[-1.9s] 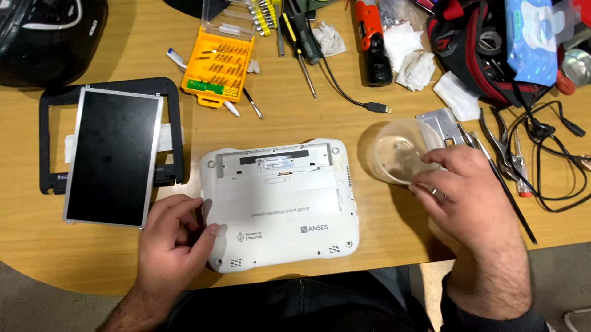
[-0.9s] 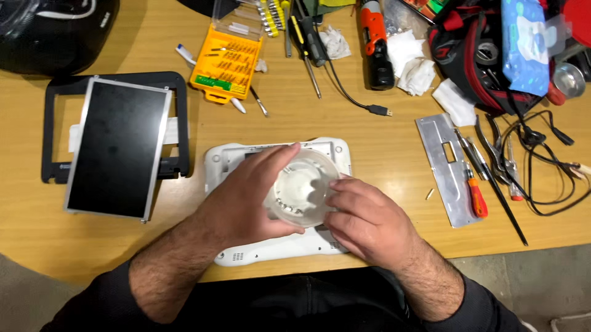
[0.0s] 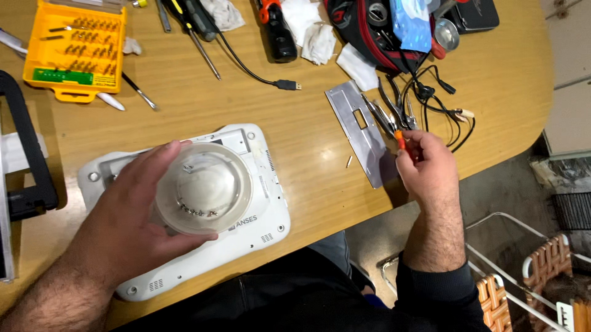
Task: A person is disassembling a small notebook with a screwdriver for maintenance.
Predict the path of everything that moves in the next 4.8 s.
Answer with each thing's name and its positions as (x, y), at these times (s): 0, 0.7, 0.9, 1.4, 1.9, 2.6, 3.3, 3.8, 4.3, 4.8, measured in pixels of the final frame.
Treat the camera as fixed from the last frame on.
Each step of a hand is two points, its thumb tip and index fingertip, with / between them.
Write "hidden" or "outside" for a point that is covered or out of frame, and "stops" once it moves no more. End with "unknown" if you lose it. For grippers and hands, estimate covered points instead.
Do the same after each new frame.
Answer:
clear plastic tub of screws: (203, 188) (196, 172) (173, 169) (162, 151) (173, 159) (174, 156) (175, 150) (191, 81) stops
red and orange screwdriver: (402, 142) (332, 168) (199, 178) (197, 158) (169, 173) (164, 180) (200, 151) (237, 89) (233, 84) (229, 84)
left hand: (212, 241)/(180, 147) (207, 212)/(159, 110) (198, 213)/(133, 110) (193, 199)/(139, 110) (201, 204)/(155, 128) (203, 200)/(155, 130) (199, 201)/(151, 110) (203, 135)/(173, 41) (192, 105)/(193, 88) (194, 98)/(193, 94)
right hand: (402, 153)/(405, 136) (350, 166)/(364, 133) (256, 169)/(258, 139) (244, 164)/(246, 144) (214, 197)/(213, 171) (204, 196)/(202, 175) (232, 159)/(239, 135) (257, 98)/(269, 80) (254, 92)/(264, 77) (250, 97)/(262, 80)

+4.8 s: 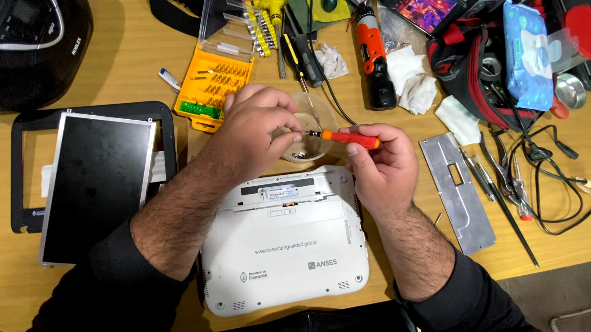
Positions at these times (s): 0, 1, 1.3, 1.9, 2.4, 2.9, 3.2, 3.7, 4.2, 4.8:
red and orange screwdriver: (344, 137) (350, 152) (352, 154) (441, 256) (390, 286) (377, 281) stops
left hand: (297, 137)/(296, 133) (303, 146)/(302, 149) (307, 158)/(308, 150) (319, 304)/(326, 276) (319, 294)/(332, 275) (317, 287)/(331, 271) (361, 300)/(363, 271) (375, 300)/(362, 270) (370, 293)/(364, 272) (349, 276)/(374, 259)
right hand: (350, 143)/(363, 129) (362, 162)/(373, 142) (363, 164)/(373, 143) (453, 270)/(478, 247) (386, 302)/(398, 281) (371, 294)/(381, 275) (373, 306)/(371, 269) (355, 309)/(386, 280) (359, 296)/(388, 274) (366, 293)/(383, 276)

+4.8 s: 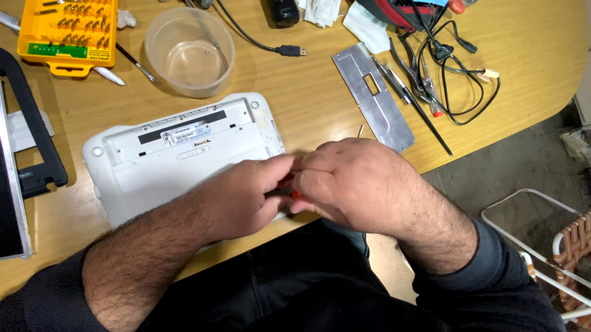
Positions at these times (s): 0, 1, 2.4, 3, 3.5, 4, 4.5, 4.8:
left hand: (281, 203)/(302, 181) (308, 215)/(299, 203) (300, 202)/(287, 199) (278, 186)/(300, 176) (298, 206)/(289, 197) (296, 202)/(290, 199) (288, 201)/(280, 196) (294, 202)/(281, 199)
right hand: (287, 208)/(304, 190) (283, 238)/(311, 192) (294, 225)/(306, 184) (303, 205)/(295, 186) (290, 219)/(301, 180) (306, 207)/(296, 189) (292, 211)/(310, 182) (290, 223)/(314, 188)

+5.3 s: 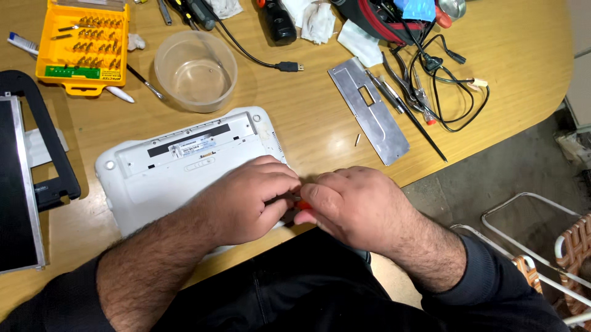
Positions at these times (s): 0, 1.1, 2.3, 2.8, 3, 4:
left hand: (285, 200)/(290, 204) (299, 210)/(297, 204) (280, 195)/(296, 186) (296, 211)/(290, 206) (295, 211)/(293, 207) (289, 199)/(294, 199)
right hand: (295, 218)/(304, 194) (304, 219)/(300, 205) (295, 219)/(300, 196) (297, 233)/(297, 189) (309, 214)/(299, 205) (306, 217)/(305, 199)

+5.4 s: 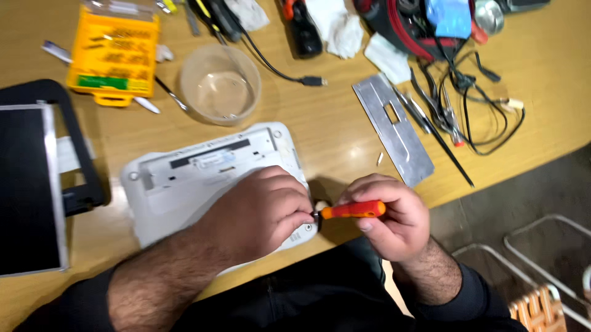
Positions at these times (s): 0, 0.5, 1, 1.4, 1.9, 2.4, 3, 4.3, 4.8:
clear plastic tub of screws: (220, 85) (220, 85) (244, 94) (242, 93) (243, 90) (240, 92) stops
red and orange screwdriver: (349, 210) (310, 100) (288, 76) (271, 90) (253, 103) (253, 97) (268, 81) (279, 87) (275, 90)
left hand: (314, 220)/(308, 217) (235, 126)/(233, 108) (214, 133)/(220, 133) (211, 126)/(220, 124) (212, 118)/(221, 117) (205, 118)/(218, 116) (210, 104)/(218, 98) (221, 100)/(223, 103) (215, 96)/(217, 100)
right hand: (360, 219)/(360, 197) (323, 109)/(324, 83) (296, 81)/(299, 56) (282, 96)/(282, 71) (256, 109)/(254, 88) (261, 105)/(261, 83) (281, 85)/(282, 63) (296, 88)/(300, 67) (290, 96)/(296, 73)

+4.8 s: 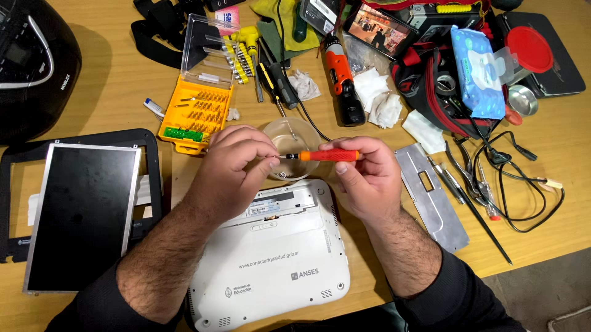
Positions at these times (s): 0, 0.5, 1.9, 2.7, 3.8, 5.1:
red and orange screwdriver: (325, 155) (321, 165) (358, 180) (373, 219) (318, 310) hidden
left hand: (275, 156)/(275, 159) (279, 161)/(279, 165) (246, 225)/(256, 206) (244, 235)/(249, 206) (257, 254)/(265, 231) (315, 326)/(316, 305)
right hand: (338, 162)/(345, 144) (334, 172)/(340, 153) (365, 179)/(369, 157) (386, 221)/(383, 202) (321, 320)/(314, 301) outside/(304, 299)

